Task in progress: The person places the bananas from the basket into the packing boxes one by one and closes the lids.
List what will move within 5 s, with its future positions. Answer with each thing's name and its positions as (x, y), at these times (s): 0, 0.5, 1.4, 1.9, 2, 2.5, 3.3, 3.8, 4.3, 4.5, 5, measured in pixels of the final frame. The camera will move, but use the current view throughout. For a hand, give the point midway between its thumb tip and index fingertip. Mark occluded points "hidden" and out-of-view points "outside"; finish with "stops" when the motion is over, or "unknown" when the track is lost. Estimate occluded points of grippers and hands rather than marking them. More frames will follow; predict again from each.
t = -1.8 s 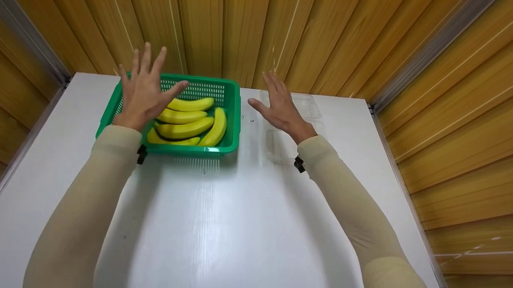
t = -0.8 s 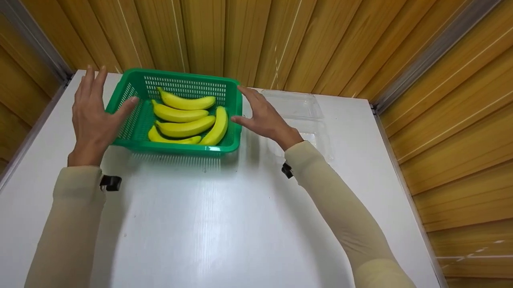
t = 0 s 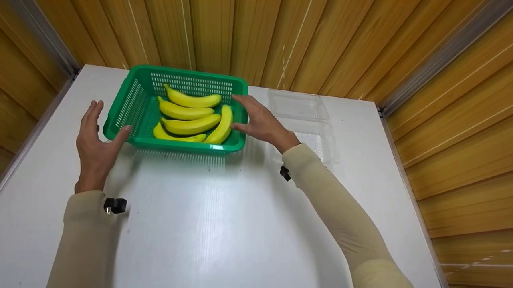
left hand: (119, 115) (124, 127) stops
right hand: (235, 113) (229, 119) (224, 125) (218, 127) (216, 126) (209, 121) (198, 117) (197, 127) stops

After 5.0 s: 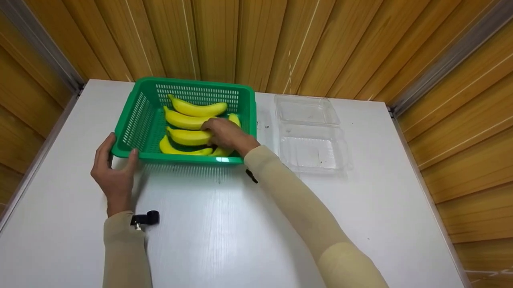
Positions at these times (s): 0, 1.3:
yellow banana: (195, 138) (188, 118)
right hand: (208, 139) (202, 123)

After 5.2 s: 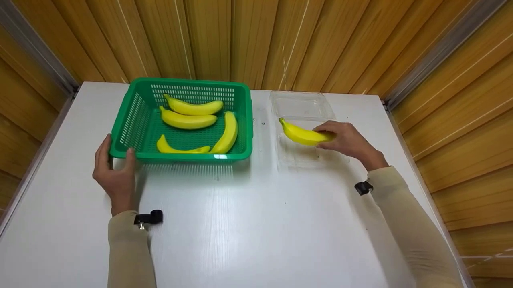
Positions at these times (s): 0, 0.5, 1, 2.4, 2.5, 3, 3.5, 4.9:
yellow banana: (305, 137) (304, 144) (305, 149) (304, 155) (303, 155) (304, 158) (304, 160) (318, 158)
right hand: (320, 142) (319, 149) (320, 153) (319, 159) (320, 159) (317, 161) (313, 165) (297, 141)

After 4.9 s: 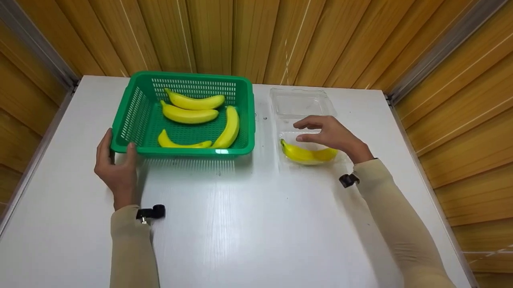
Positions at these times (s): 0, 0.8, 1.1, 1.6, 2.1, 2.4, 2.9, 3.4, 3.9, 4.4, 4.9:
yellow banana: (231, 129) (231, 129) (231, 129) (231, 129) (231, 129) (231, 129) (231, 129) (231, 129) (226, 131) (215, 133) (212, 134)
right hand: (299, 136) (273, 125) (261, 124) (243, 128) (230, 136) (226, 139) (225, 141) (224, 144) (221, 145) (208, 140) (210, 142)

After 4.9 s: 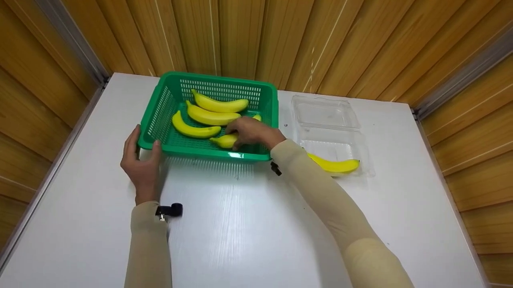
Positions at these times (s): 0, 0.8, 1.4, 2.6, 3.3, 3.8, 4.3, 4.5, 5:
yellow banana: (236, 138) (232, 121) (249, 116) (294, 125) (316, 141) (329, 141) (333, 143) (333, 144) (329, 146)
right hand: (232, 145) (228, 124) (246, 119) (290, 128) (311, 141) (323, 143) (328, 146) stops

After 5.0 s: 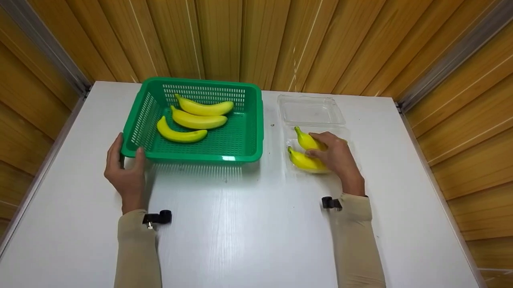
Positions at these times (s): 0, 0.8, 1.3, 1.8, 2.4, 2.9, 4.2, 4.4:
right hand: (312, 146) (310, 147) (310, 147) (310, 148) (309, 149) (311, 149) (298, 135) (289, 130)

